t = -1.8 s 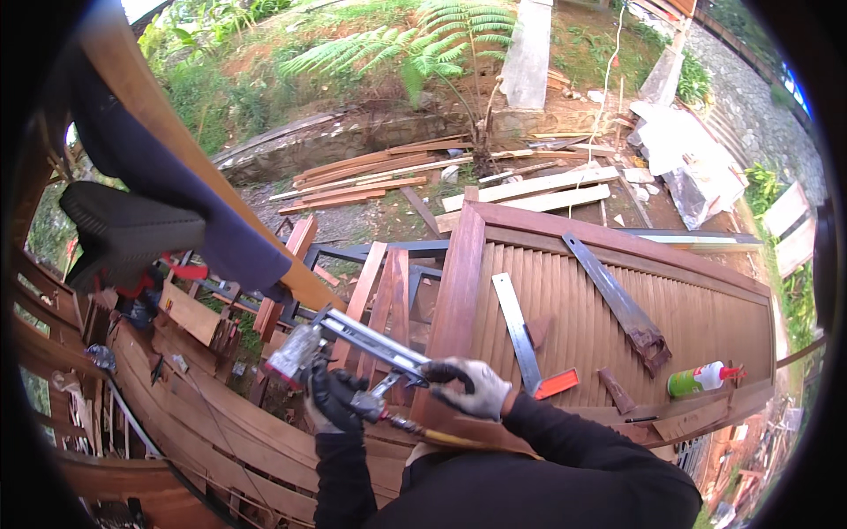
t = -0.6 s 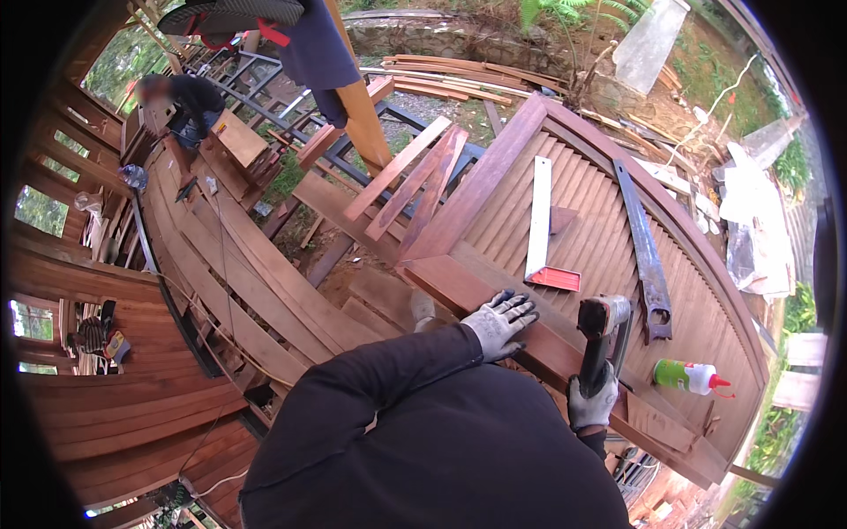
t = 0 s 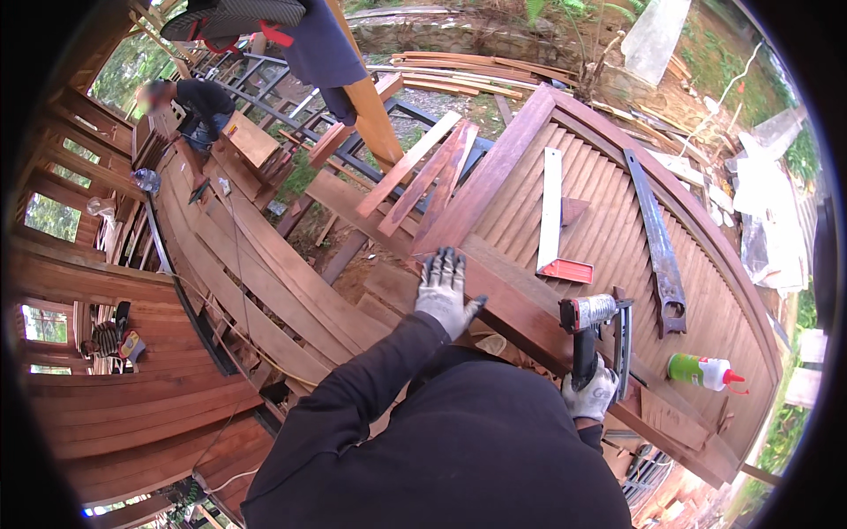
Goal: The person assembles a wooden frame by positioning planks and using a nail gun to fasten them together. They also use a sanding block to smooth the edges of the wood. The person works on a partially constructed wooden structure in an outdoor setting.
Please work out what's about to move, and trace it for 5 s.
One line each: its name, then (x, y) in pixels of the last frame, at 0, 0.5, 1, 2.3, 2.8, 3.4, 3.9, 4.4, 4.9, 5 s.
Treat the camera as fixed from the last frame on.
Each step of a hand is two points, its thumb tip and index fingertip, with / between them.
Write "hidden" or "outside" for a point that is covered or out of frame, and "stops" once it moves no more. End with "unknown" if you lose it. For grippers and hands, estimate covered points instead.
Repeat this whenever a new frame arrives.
pneumatic nail gun: (594, 331) (584, 332) (585, 336) (575, 498) (515, 452) (493, 454) hidden hidden hidden hidden
folded reddish-brown sandpaper sheet: (626, 311) (626, 311) (626, 311) (622, 327) (619, 326) (621, 327) (599, 327) (570, 326) (503, 301) (502, 309)
left hand: (483, 298)/(460, 254) (449, 276)/(428, 240) (380, 249)/(381, 247) (597, 339)/(619, 331) (594, 328)/(615, 327) (597, 334)/(614, 330) (608, 348)/(615, 345) (570, 336)/(577, 325) (508, 308)/(516, 290) (508, 315)/(514, 300)
right hand: (570, 377)/(595, 353) (560, 374)/(592, 346) (559, 378)/(588, 354) (552, 504)/(560, 509) (497, 467)/(497, 472) (470, 464)/(473, 471) (522, 433)/(517, 444) (543, 355)/(549, 363) (538, 359)/(545, 363) (540, 377)/(546, 382)

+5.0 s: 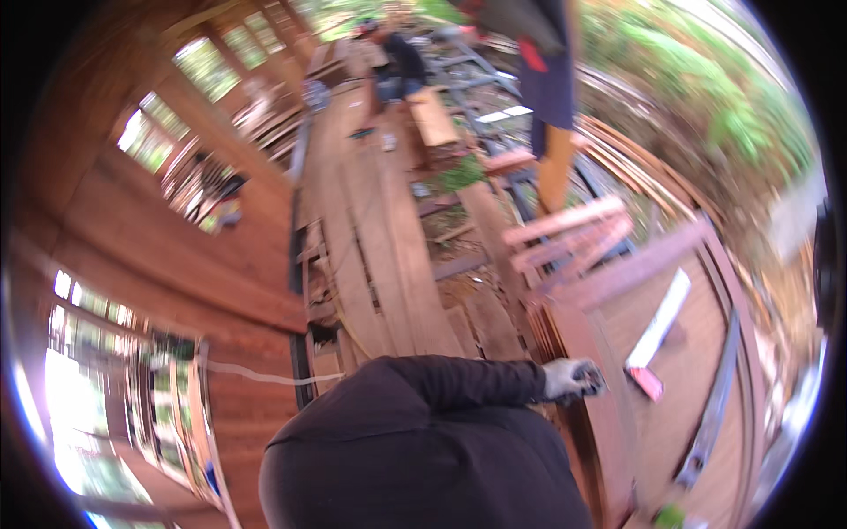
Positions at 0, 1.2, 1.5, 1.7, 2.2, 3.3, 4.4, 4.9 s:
folded reddish-brown sandpaper sheet: (589, 380) (549, 362) (527, 353) (536, 348) (531, 325) (549, 373) (566, 381) (577, 380)
small dark brown sanding block: (675, 336) (675, 336) (675, 336) (675, 336) (677, 331) (664, 365) (658, 376) (662, 375)
left hand: (587, 387)/(598, 379) (543, 355)/(547, 359) (520, 361)/(526, 355) (524, 358)/(526, 355) (531, 333)/(532, 334) (558, 360)/(554, 351) (566, 374)/(571, 359) (578, 381)/(580, 368)
right hand: (556, 462)/(557, 470) (536, 389)/(536, 375) (520, 379)/(537, 366) (512, 382)/(534, 366) (670, 336)/(683, 319) (672, 372)/(677, 349) (657, 385)/(670, 364) (657, 385)/(671, 365)

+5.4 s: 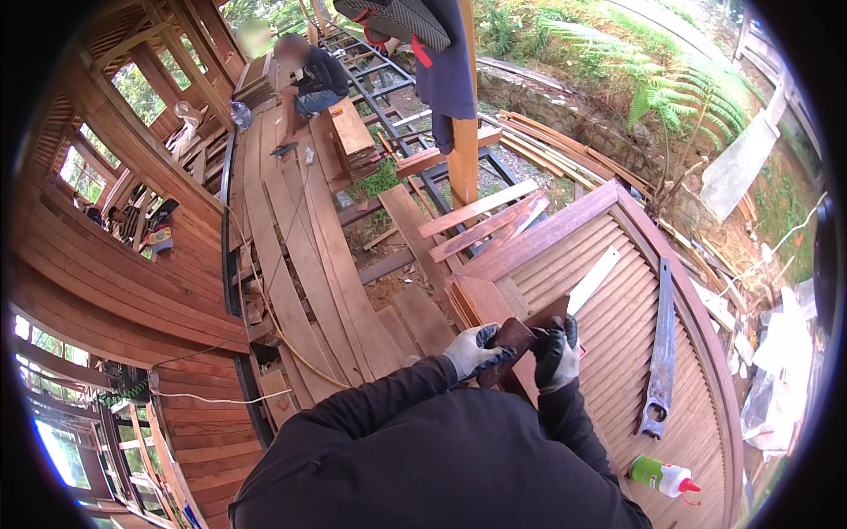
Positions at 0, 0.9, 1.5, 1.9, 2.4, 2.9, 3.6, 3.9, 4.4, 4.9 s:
folded reddish-brown sandpaper sheet: (507, 349) (506, 360) (497, 349) (499, 330) (479, 324) (478, 325) (476, 338) (474, 339) (461, 332) (440, 309)
small dark brown sanding block: (549, 315) (521, 326) (527, 349) (518, 346) (506, 337) (506, 334) (503, 329) (501, 341) (486, 341) (486, 318)
left hand: (507, 351)/(508, 338) (498, 347)/(495, 340) (483, 330)/(482, 321) (486, 343)/(489, 331) (477, 326)/(492, 324) (480, 325)/(491, 316) (478, 336)/(479, 327) (470, 338)/(468, 323) (458, 334)/(467, 328) (443, 311)/(444, 304)
right hand: (556, 323)/(553, 314) (536, 331)/(526, 318) (517, 347)/(515, 327) (505, 342)/(508, 324) (493, 339)/(487, 327) (498, 333)/(485, 333) (497, 343)/(493, 320) (490, 342)/(481, 335) (475, 336)/(468, 344) (486, 329)/(486, 313)

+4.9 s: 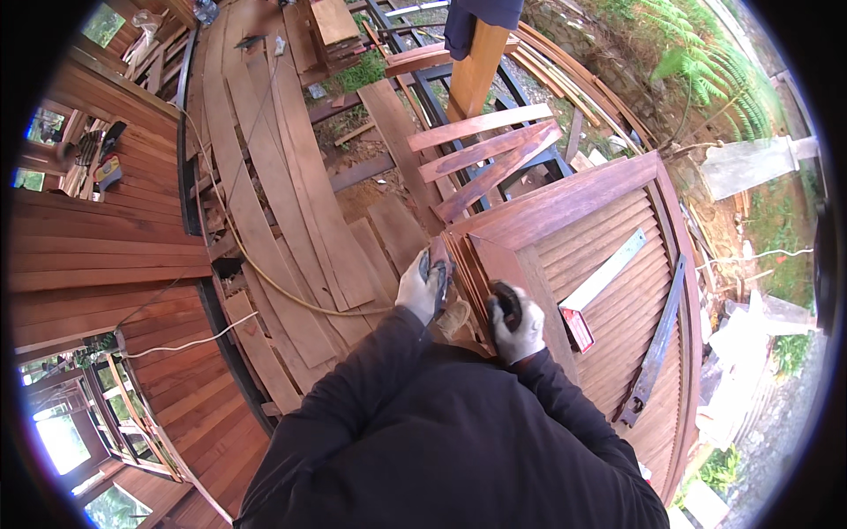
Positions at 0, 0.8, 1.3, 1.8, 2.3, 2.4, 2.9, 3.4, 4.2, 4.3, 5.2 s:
folded reddish-brown sandpaper sheet: (438, 261) (463, 273) (464, 270) (461, 261) (454, 272) (455, 267) (455, 257) (453, 253) (451, 249) (451, 252) (452, 262)
small dark brown sanding block: (504, 300) (517, 286) (515, 286) (516, 288) (513, 287) stops
left hand: (443, 266)/(442, 253) (452, 277)/(455, 270) (459, 273)/(452, 256) (454, 265)/(459, 249) (446, 269)/(447, 258) (450, 271)/(449, 255) (445, 259)/(447, 243) (452, 257)/(445, 242) (442, 255)/(445, 238) (441, 256)/(444, 239) (447, 268)/(448, 246)
right hand: (496, 303)/(498, 284) (511, 295)/(517, 266) (506, 298)/(515, 265) (508, 302)/(516, 267) (504, 306)/(513, 270) stops

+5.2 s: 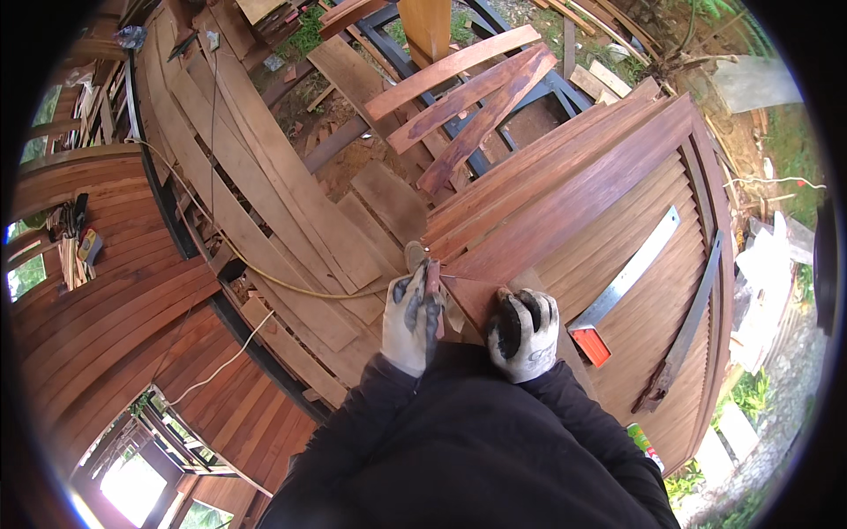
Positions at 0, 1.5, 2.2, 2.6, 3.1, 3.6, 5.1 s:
folded reddish-brown sandpaper sheet: (434, 284) (436, 245) (437, 241) (442, 258) (422, 221) (428, 252) (465, 265)
small dark brown sanding block: (507, 307) (500, 295) (501, 294) (503, 296) (504, 294) (506, 294) (525, 295)
left hand: (428, 296)/(427, 263) (448, 274)/(447, 239) (443, 272)/(442, 237) (445, 285)/(448, 249) (426, 247)/(415, 213) (428, 277)/(423, 243) (476, 285)/(491, 252)
right hand: (499, 327)/(505, 290) (491, 305)/(503, 279) (489, 305)/(501, 278) (490, 305)/(504, 278) (493, 305)/(508, 278) (495, 303)/(510, 278) (509, 302)/(532, 275)

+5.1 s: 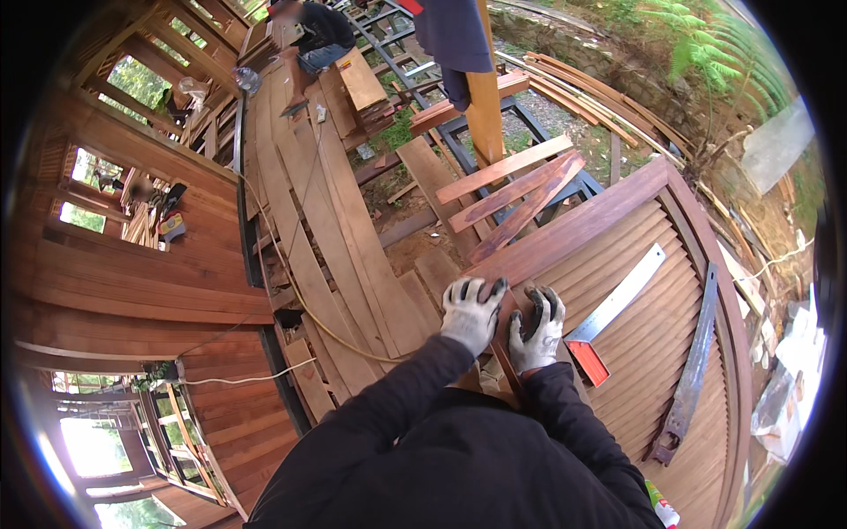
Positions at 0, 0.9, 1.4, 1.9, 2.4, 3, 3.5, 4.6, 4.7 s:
folded reddish-brown sandpaper sheet: (487, 288) (476, 297) (484, 270) (491, 281) (465, 293) (461, 292) (406, 288) (438, 312) (441, 309)
small dark brown sanding block: (528, 308) (531, 316) (527, 308) (527, 306) (532, 309) (529, 309) (523, 308) (511, 304) (521, 329)
left hand: (494, 308)/(506, 278) (479, 319)/(493, 295) (487, 299)/(502, 275) (493, 303)/(509, 279) (472, 305)/(484, 283) (468, 304)/(482, 283) (406, 293)/(402, 276) (424, 302)/(435, 292) (428, 298)/(439, 287)
right hand: (517, 316)/(533, 288) (516, 324)/(536, 295) (516, 317)/(536, 289) (516, 316)/(536, 289) (519, 317)/(540, 290) (517, 317)/(538, 289) (513, 316)/(524, 286) (506, 327)/(503, 286) (514, 350)/(513, 310)

